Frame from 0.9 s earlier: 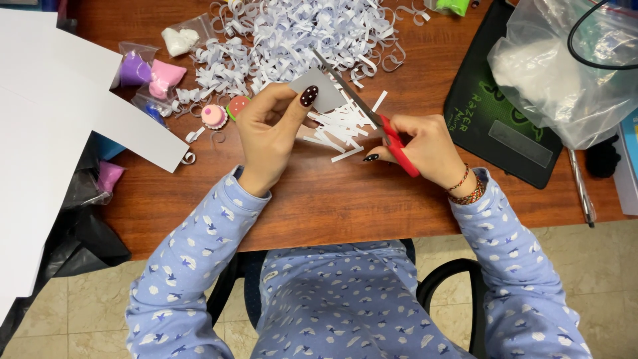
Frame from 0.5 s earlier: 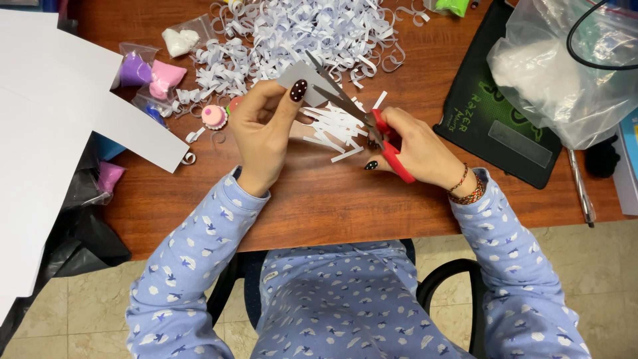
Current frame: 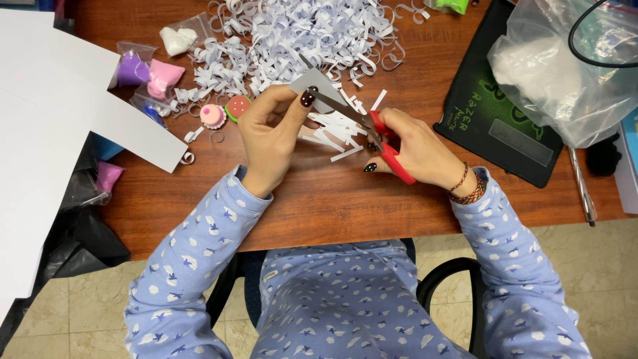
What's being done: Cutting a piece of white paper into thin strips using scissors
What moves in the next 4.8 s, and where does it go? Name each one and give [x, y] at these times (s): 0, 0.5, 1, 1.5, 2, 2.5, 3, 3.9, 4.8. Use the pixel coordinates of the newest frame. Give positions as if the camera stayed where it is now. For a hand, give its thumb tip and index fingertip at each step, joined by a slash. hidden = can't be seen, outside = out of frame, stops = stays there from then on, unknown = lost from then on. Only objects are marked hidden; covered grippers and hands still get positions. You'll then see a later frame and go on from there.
left hand: [303, 96]/[307, 94] [306, 98]/[310, 95] [306, 98]/[308, 93] [296, 93]/[298, 89] [304, 99]/[307, 95] [304, 99]/[306, 96] [317, 99]/[319, 100] [318, 101]/[319, 102] [319, 101]/[322, 105]
right hand: [362, 167]/[381, 134] [362, 159]/[384, 140] [369, 152]/[392, 145] [368, 157]/[386, 141] [361, 167]/[377, 135] [364, 158]/[386, 144] [370, 148]/[394, 144] [361, 167]/[377, 139] [371, 149]/[394, 145]

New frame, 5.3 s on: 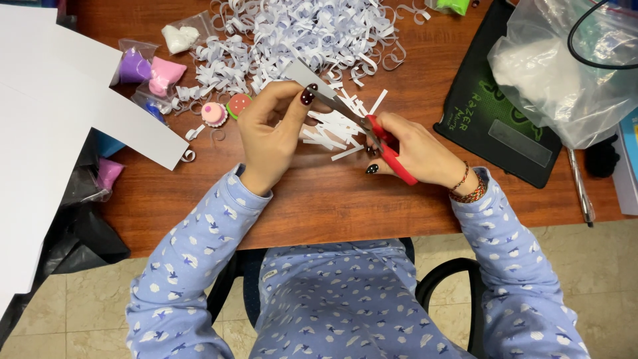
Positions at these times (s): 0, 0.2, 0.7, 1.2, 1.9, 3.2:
red-handled scissors: [368, 128] [368, 128] [367, 127] [366, 124] [371, 122] [351, 127]
small piece of white paper: [309, 80] [322, 88] [321, 87] [322, 89] [312, 88] [303, 87]
left hand: [306, 92]/[310, 93] [316, 98]/[321, 98] [317, 99]/[323, 98] [318, 98]/[322, 103] [308, 97]/[313, 101] [299, 100]/[305, 104]
right hand: [364, 168]/[377, 139] [362, 169]/[374, 139] [360, 168]/[375, 142] [365, 156]/[387, 147] [367, 157]/[383, 150] [346, 165]/[368, 143]

